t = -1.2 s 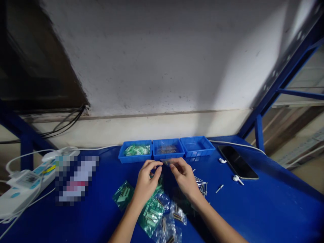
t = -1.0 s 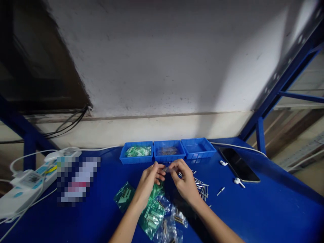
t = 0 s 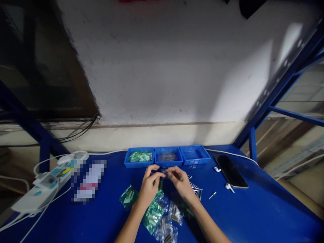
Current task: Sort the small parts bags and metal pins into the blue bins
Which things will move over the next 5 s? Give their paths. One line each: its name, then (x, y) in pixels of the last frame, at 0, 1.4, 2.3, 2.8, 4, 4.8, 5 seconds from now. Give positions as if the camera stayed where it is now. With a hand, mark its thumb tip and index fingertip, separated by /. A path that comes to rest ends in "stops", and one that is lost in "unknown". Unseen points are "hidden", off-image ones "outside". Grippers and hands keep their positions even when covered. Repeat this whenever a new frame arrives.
green bag of small parts: hidden (163, 167) (163, 172) (164, 168) (162, 171) (162, 170) (157, 174)
left hand: (158, 175)/(165, 177) (158, 176)/(160, 176) (159, 177)/(167, 175) (162, 176)/(165, 175) (155, 170)/(160, 173) (158, 172)/(162, 171) (154, 169)/(155, 168)
right hand: (168, 172)/(167, 172) (166, 169)/(166, 166) (167, 172)/(163, 178) (169, 173)/(165, 172) (166, 175)/(162, 170) (165, 175)/(161, 168) (164, 181)/(157, 171)

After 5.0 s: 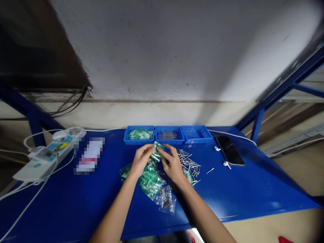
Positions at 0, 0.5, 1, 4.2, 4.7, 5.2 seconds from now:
green bag of small parts: (157, 151) (168, 143) (163, 149) (161, 156) (157, 157) (157, 156)
left hand: (154, 146)/(155, 146) (163, 156)/(167, 152) (159, 151)/(161, 147) unknown
right hand: (164, 157)/(157, 148) (172, 147)/(168, 153) (166, 152)/(161, 150) (165, 155)/(166, 156) (162, 158)/(163, 159) (164, 157)/(163, 158)

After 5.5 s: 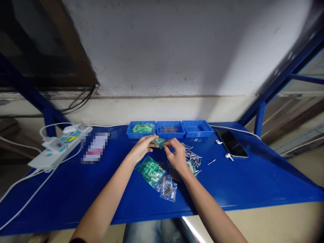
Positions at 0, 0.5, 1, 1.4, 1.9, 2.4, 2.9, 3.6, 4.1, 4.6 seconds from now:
green bag of small parts: (159, 142) (161, 143) (158, 143) (163, 144) (159, 144) (165, 139) (157, 141) (155, 143) (144, 128) (148, 127)
left hand: (157, 134)/(159, 136) (157, 146)/(161, 146) (156, 139)/(157, 143) (160, 148)/(164, 144) (157, 141)/(157, 140) (159, 147)/(165, 145) (154, 140)/(155, 136) (152, 138)/(158, 143) (140, 127)/(143, 125) (143, 131)/(147, 128)
right hand: (167, 146)/(164, 147) (166, 140)/(163, 149) (167, 146)/(160, 143) (167, 140)/(162, 142) (164, 148)/(158, 143) (168, 141)/(165, 141) (164, 149)/(157, 142) (161, 147)/(155, 141) (163, 146)/(160, 137) (157, 152)/(156, 144)

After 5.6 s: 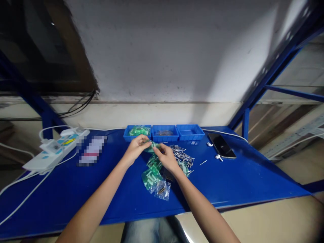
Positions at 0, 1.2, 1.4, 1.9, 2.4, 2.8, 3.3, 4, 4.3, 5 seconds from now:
green bag of small parts: (151, 146) (156, 145) (159, 146) (155, 143) (158, 142) (154, 151) (156, 147) (160, 137) (148, 147) (144, 131)
left hand: (151, 142)/(148, 141) (154, 148)/(156, 148) (157, 149)/(158, 149) (149, 145)/(153, 142) (149, 144)/(153, 142) (152, 145)/(154, 149) (154, 149)/(156, 148) (147, 140)/(152, 145) (145, 140)/(149, 144) (141, 132)/(144, 130)
right hand: (154, 147)/(153, 150) (159, 143)/(156, 149) (160, 144)/(156, 146) (158, 145)/(155, 149) (160, 143)/(160, 148) (157, 148)/(154, 149) (159, 143)/(160, 149) (162, 142)/(163, 143) (157, 151)/(152, 151) (159, 146)/(156, 144)

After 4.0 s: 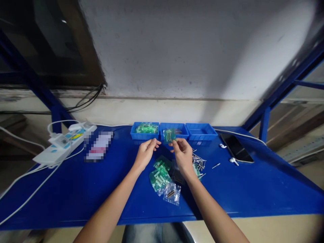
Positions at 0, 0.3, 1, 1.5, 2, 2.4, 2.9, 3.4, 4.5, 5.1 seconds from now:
green bag of small parts: (170, 136) (157, 146) (152, 128) hidden hidden hidden hidden hidden hidden hidden
green bag of small parts: (163, 164) (163, 164) (163, 164) (162, 164) (167, 147) (159, 144) (168, 143) (160, 142) (151, 127) (145, 127)
green bag of small parts: (159, 179) (159, 179) (159, 179) (159, 179) (159, 179) (159, 179) (159, 179) (159, 179) (162, 179) (156, 169)
left hand: (156, 138)/(161, 143) (154, 138)/(158, 143) (149, 129)/(152, 127) (151, 130)/(152, 129) (153, 140)/(151, 133) (157, 142)/(159, 148) (160, 150)/(165, 146) (155, 144)/(156, 143) (174, 180)/(176, 164) (162, 169)/(165, 163)
right hand: (173, 141)/(173, 142) (167, 151)/(162, 150) (169, 145)/(166, 143) (163, 156)/(161, 151) (170, 145)/(168, 143) (164, 151)/(157, 150) (169, 143)/(166, 142) (170, 144)/(172, 135) (156, 126)/(151, 124) (154, 134)/(147, 129)

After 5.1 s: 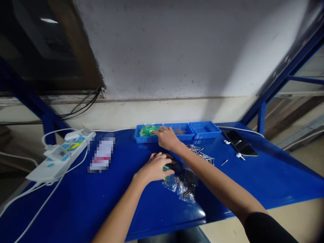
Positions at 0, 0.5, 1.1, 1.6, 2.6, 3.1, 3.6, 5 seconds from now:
green bag of small parts: (167, 172) (163, 165) (164, 154) (166, 148) (169, 148) (168, 148) (168, 148) (166, 145)
left hand: (173, 172)/(176, 165) (163, 161)/(165, 158) (165, 146)/(161, 139) (164, 148)/(163, 147) (164, 147)/(163, 148) (161, 144)/(160, 144) (162, 146)/(165, 145) (164, 145)/(164, 146)
right hand: (161, 136)/(152, 132) (170, 152)/(164, 150) (166, 149)/(165, 149) (171, 147)/(168, 148) (175, 144)/(176, 150) (175, 149)/(173, 149) (177, 140)/(172, 147) (178, 152)/(168, 143)

